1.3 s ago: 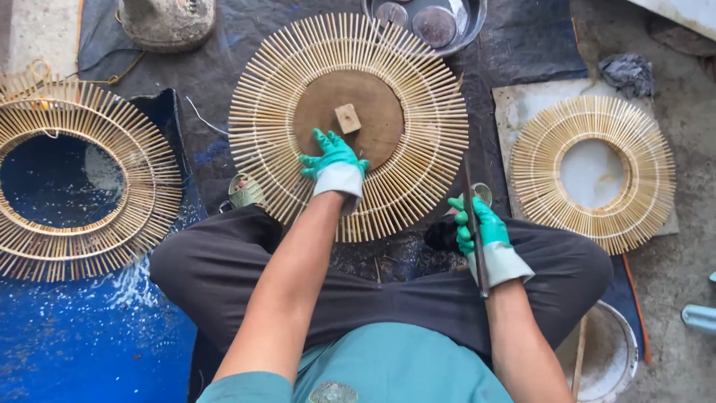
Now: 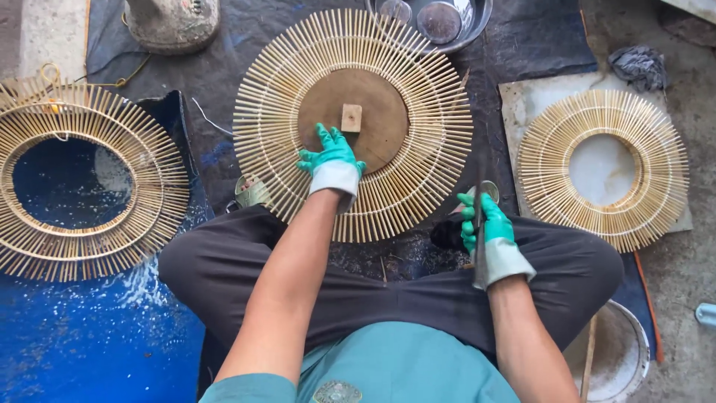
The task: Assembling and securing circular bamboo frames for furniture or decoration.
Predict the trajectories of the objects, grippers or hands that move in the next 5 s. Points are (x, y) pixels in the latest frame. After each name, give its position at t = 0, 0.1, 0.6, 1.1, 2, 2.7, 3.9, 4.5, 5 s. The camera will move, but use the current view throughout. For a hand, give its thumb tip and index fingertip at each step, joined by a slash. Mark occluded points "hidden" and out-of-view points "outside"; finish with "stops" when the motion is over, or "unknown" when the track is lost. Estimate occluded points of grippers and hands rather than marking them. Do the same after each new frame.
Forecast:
long dark metal knife: (479, 222) (482, 230) (479, 219) (483, 224) (474, 237) (473, 231) (473, 224) (475, 225) (481, 226)
right hand: (487, 197)/(461, 199) (483, 199)/(458, 202) (486, 197)/(461, 200) (484, 198)/(459, 204) (474, 206)/(450, 213) (481, 209)/(455, 211) (479, 198)/(454, 204) stops

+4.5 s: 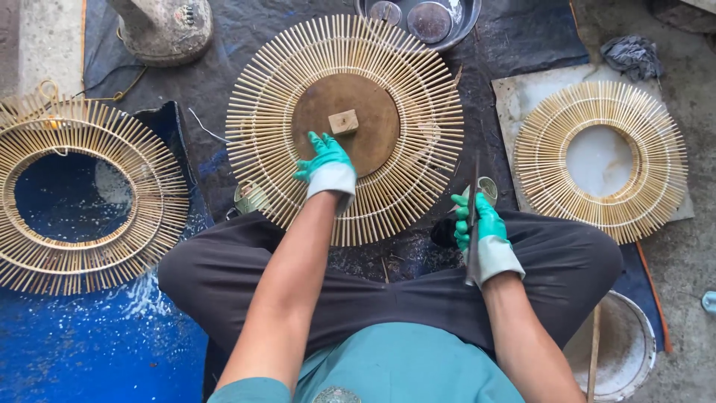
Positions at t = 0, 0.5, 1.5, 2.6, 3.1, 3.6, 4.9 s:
long dark metal knife: (472, 218) (477, 220) (476, 219) (477, 215) (477, 219) (476, 216) (472, 122)
left hand: (356, 167)/(321, 132) (362, 167)/(321, 131) (357, 165)/(322, 130) (359, 162)/(321, 129) (354, 165)/(323, 128) (357, 167)/(324, 132) (279, 190)/(286, 196)
right hand: (476, 192)/(450, 199) (477, 188)/(451, 196) (476, 190)/(451, 199) (478, 189)/(455, 199) (478, 190)/(452, 198) (481, 191)/(455, 199) (447, 134)/(444, 137)

